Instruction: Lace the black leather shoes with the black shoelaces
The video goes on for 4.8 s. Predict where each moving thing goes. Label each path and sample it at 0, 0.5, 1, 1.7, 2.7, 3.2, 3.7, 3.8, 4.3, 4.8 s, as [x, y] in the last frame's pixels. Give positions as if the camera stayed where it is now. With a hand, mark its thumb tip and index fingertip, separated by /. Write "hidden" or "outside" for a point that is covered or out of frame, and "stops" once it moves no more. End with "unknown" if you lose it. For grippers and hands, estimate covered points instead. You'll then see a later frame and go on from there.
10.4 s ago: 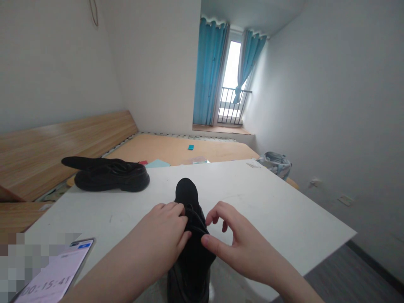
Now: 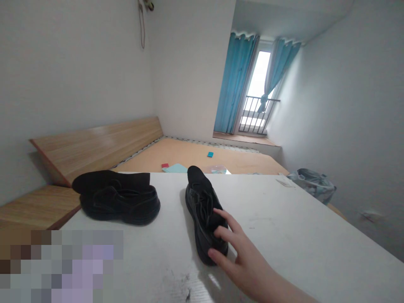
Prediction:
black leather shoe: [206, 229] [204, 272] [220, 282] [224, 283] [226, 285] [230, 295] outside outside outside [237, 284]
black insole: [203, 195] [205, 230] [220, 235] [216, 228] [217, 227] [223, 243] [249, 253] [249, 256] [244, 219] [234, 221]
black shoelace: [205, 206] [210, 252] [219, 258] [218, 261] [264, 230] [289, 267] stops

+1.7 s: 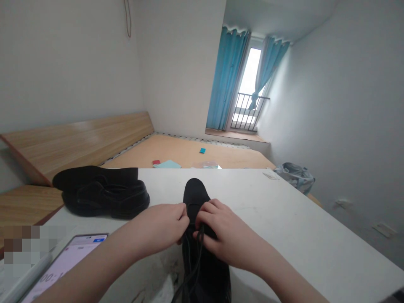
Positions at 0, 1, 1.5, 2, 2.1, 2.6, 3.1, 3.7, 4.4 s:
black leather shoe: [205, 261] [207, 262] [209, 269] [209, 282] [209, 282] [209, 282] [213, 257] stops
black insole: [201, 215] [202, 214] [206, 227] [226, 232] [226, 234] [225, 205] [217, 208] [228, 211] [238, 274]
black shoelace: [198, 240] [245, 215] [257, 239] stops
left hand: [186, 216]/[182, 231] [199, 245]/[200, 239] [200, 216]/[200, 225] [221, 223]/[222, 229] [224, 232]/[226, 236] [205, 192]/[194, 213] [209, 203]/[205, 226] [211, 232]/[205, 226] [203, 210]/[202, 218]
right hand: [199, 235]/[197, 234] [235, 216]/[241, 219] [217, 196]/[217, 213] [230, 189]/[213, 206] [223, 204]/[215, 211] [227, 189]/[220, 185] [221, 193]/[224, 188] [219, 195]/[221, 202] [275, 292]/outside

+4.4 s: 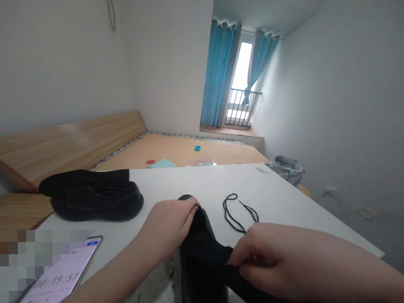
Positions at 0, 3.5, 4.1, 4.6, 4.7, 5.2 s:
black shoelace: [239, 213] [239, 213] [239, 213] [239, 216] [239, 216] [214, 208]
left hand: [194, 207]/[194, 214] [185, 238]/[201, 229] [186, 239]/[202, 229] [184, 259]/[205, 250] [186, 262]/[208, 252] [198, 187]/[202, 183]
right hand: [255, 275]/[240, 299] [212, 295]/[208, 291] [222, 264]/[210, 286] [247, 216]/[250, 215] [241, 210]/[246, 214] [191, 182]/[201, 187]

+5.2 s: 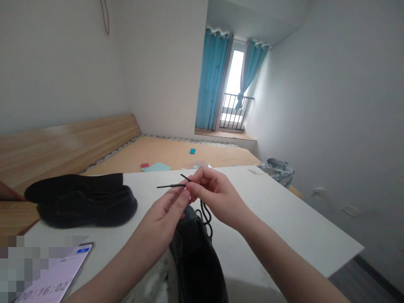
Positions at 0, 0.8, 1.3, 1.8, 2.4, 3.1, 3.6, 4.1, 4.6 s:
black leather shoe: [196, 254] [196, 254] [198, 252] [197, 254] [192, 252] [190, 252] [192, 253] [187, 248] [187, 248]
black shoelace: [203, 206] [214, 212] [197, 211] [210, 219] [173, 221] [167, 227] [170, 226] [198, 203] [166, 234]
left hand: [190, 189]/[195, 185] [185, 197]/[176, 223] [195, 222]/[197, 223] [192, 207]/[193, 212] [159, 221]/[170, 225] [163, 230]/[166, 235] [168, 230]/[169, 235] [161, 213]/[165, 223] [172, 222]/[177, 220]
right hand: [183, 184]/[193, 189] [207, 199]/[212, 206] [202, 224]/[208, 228] [202, 210]/[198, 209] [177, 216]/[177, 222] [175, 229]/[175, 227] [179, 226]/[176, 230] [226, 170]/[222, 179] [174, 220]/[175, 222]

